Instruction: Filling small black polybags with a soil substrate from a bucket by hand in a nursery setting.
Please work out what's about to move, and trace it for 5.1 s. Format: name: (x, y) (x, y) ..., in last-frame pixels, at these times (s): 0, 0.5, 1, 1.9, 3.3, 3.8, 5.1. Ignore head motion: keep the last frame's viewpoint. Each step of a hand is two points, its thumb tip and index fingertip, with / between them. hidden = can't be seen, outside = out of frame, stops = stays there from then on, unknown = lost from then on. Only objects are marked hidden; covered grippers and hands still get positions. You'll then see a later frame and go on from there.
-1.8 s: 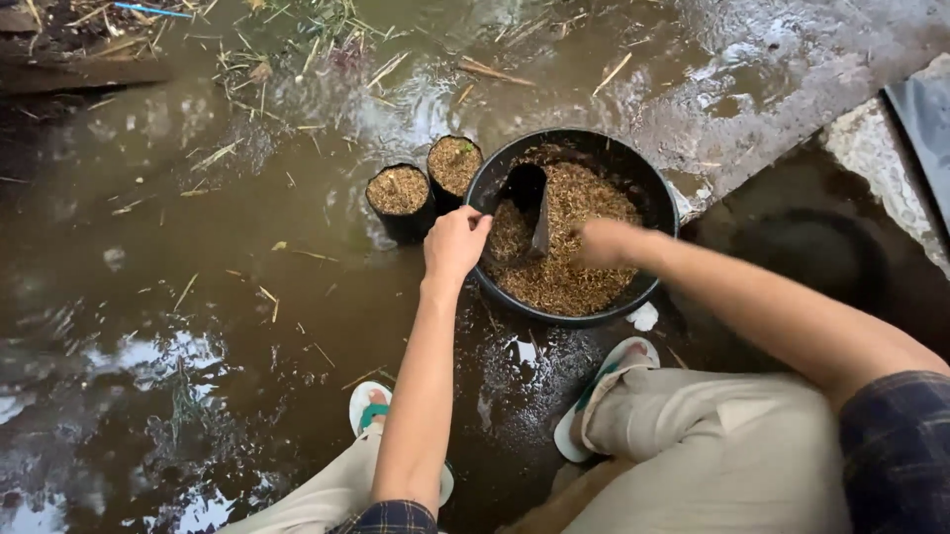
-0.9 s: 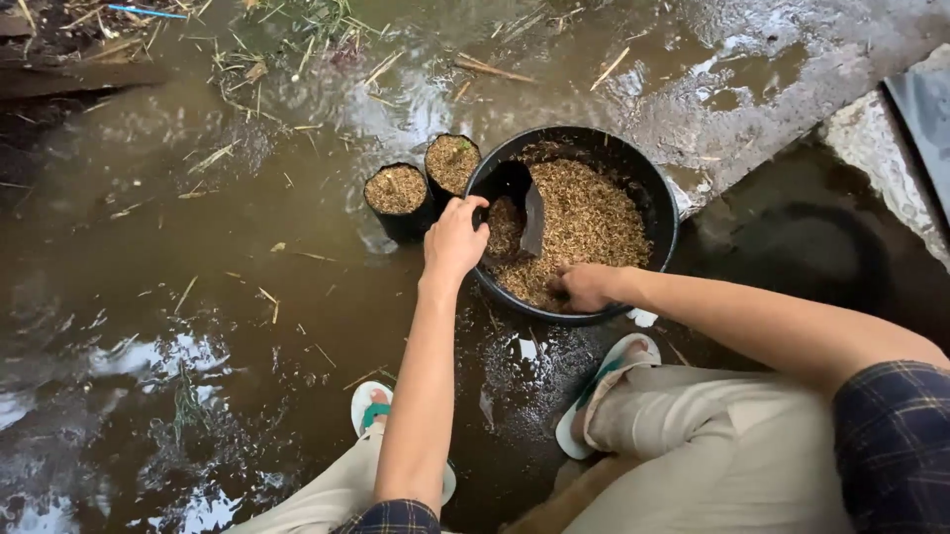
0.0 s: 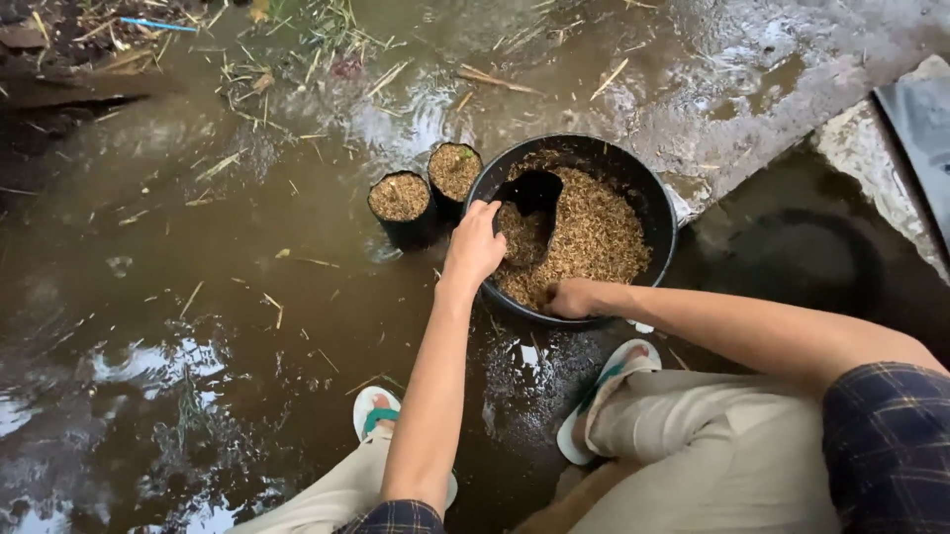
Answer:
right hand: (539, 318)/(545, 309) (533, 314)/(527, 306) (537, 315)/(531, 314) (556, 277)/(543, 275) (535, 190)/(517, 189) (533, 195)/(514, 201) (524, 213)/(516, 210)

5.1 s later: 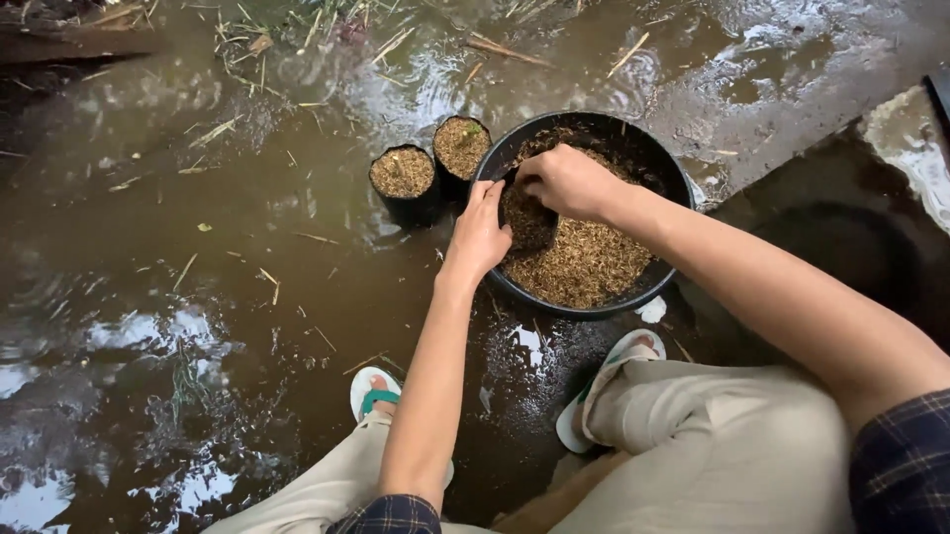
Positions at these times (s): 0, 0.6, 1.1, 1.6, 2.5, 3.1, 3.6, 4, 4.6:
open black polybag: (527, 217) (528, 208) (529, 202) (525, 196) stops
left hand: (504, 229)/(500, 187) (495, 215)/(497, 186) (491, 204)/(486, 179) (495, 219)/(502, 172) stops
right hand: (534, 192)/(524, 188) (568, 190)/(568, 175) (596, 231)/(598, 206) (557, 315)/(571, 290) (564, 274)/(566, 231) (549, 304)/(531, 281) (585, 295)/(552, 283) (579, 298)/(581, 286) (587, 270)/(565, 262)

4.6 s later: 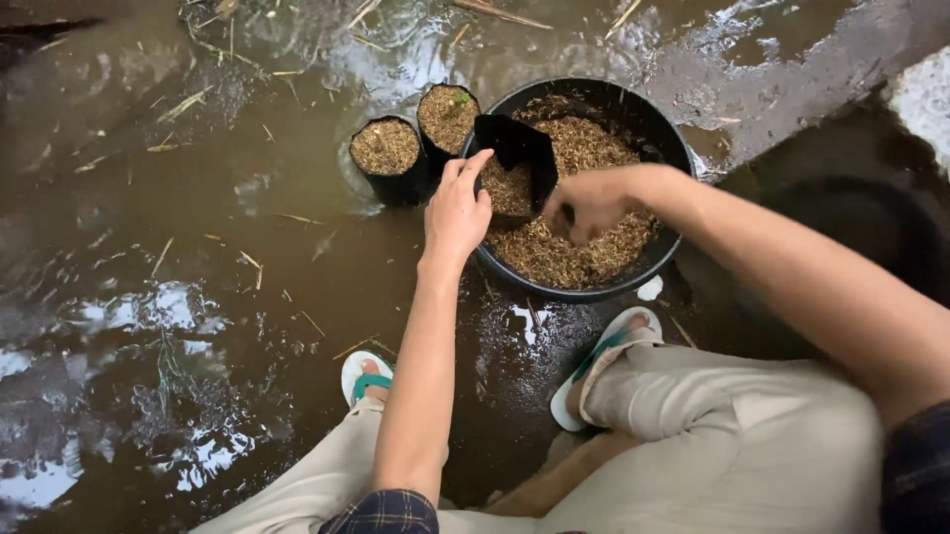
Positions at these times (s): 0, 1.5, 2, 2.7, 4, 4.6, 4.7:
left hand: (480, 197)/(489, 155) (478, 182)/(473, 159) (475, 164)/(472, 163) (495, 175)/(483, 156) (479, 190)/(474, 159) (497, 206)/(492, 154) (483, 213)/(483, 190)
right hand: (583, 249)/(560, 241) (515, 163)/(502, 154) (519, 165)/(501, 161) (518, 169)/(504, 159) (532, 148)/(540, 100) (555, 156)/(571, 136) (557, 152)/(577, 149)

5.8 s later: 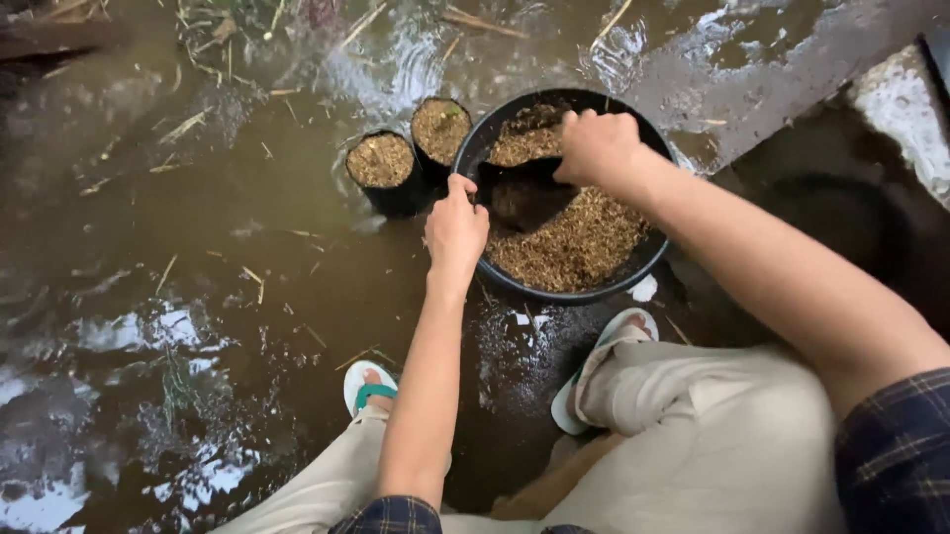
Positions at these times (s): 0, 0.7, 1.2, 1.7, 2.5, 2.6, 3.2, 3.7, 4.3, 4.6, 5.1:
left hand: (474, 210)/(469, 196) (477, 205)/(487, 175) (478, 199)/(497, 158) (473, 201)/(498, 153) (485, 200)/(496, 156) (480, 200)/(494, 156) (480, 197)/(490, 154) (483, 198)/(498, 154) stops
right hand: (565, 170)/(581, 132) (577, 183)/(591, 185) (591, 191)/(599, 184) (598, 168)/(606, 175) (558, 156)/(573, 153) (558, 132)/(577, 146) (560, 276)/(585, 240) (547, 284)/(577, 253) (542, 280)/(543, 266) (541, 291)/(546, 281) (577, 287)/(568, 273)

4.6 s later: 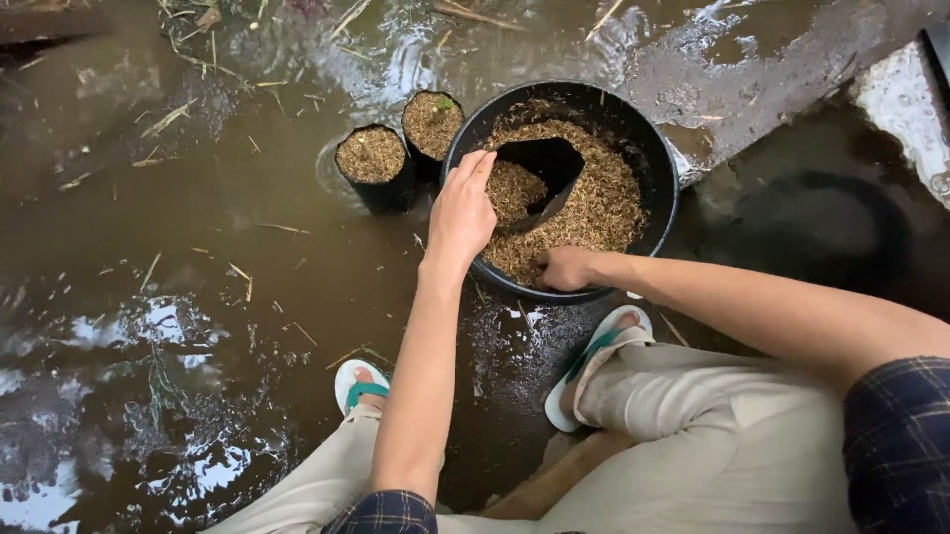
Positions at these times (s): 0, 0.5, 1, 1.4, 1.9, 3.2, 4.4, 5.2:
open black polybag: (530, 184) (527, 184) (516, 191) (517, 193) (520, 190) (518, 188) (511, 185) (510, 182)
left hand: (478, 199)/(493, 154) (475, 200)/(490, 155) (473, 199)/(481, 152) (486, 210)/(484, 153) (507, 231)/(488, 154) (528, 225)/(477, 152) (523, 221)/(478, 149) (521, 220)/(476, 150)
right hand: (534, 288)/(538, 278) (571, 284)/(561, 270) (572, 232)/(548, 216) (535, 186)/(514, 162) (526, 166)/(508, 143) (518, 169)/(503, 147) (533, 178)/(513, 174) (532, 183)/(518, 178)

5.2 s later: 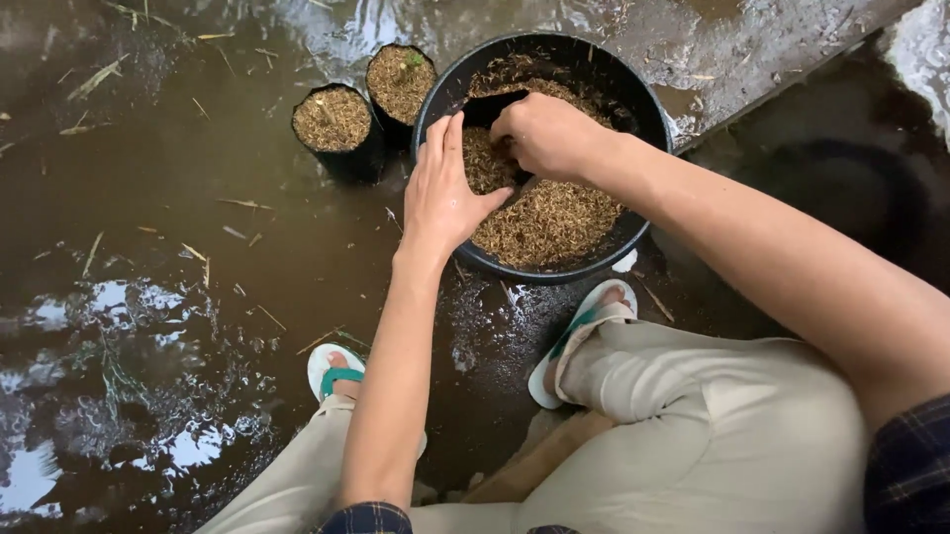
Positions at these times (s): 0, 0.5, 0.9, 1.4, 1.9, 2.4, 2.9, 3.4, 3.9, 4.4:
open black polybag: (493, 151) (496, 152) (508, 152) (510, 147) (512, 147) (512, 147) (511, 148) (514, 153) (512, 160) (501, 159)
left hand: (505, 193)/(454, 115) (506, 193)/(455, 115) (500, 171)/(455, 113) (484, 188)/(461, 110) (485, 186)/(462, 108) (487, 187)/(466, 110) (489, 190)/(468, 109) (491, 192)/(468, 109) (500, 193)/(468, 110) (525, 203)/(450, 105)
right hand: (517, 152)/(502, 147) (509, 148)/(493, 121) (570, 75)/(573, 77) (540, 246)/(571, 209) (587, 217)/(591, 150) (525, 260)/(553, 207) (575, 249)/(592, 230) (584, 256)/(583, 240) (532, 144)/(520, 126) (509, 127)/(485, 99)

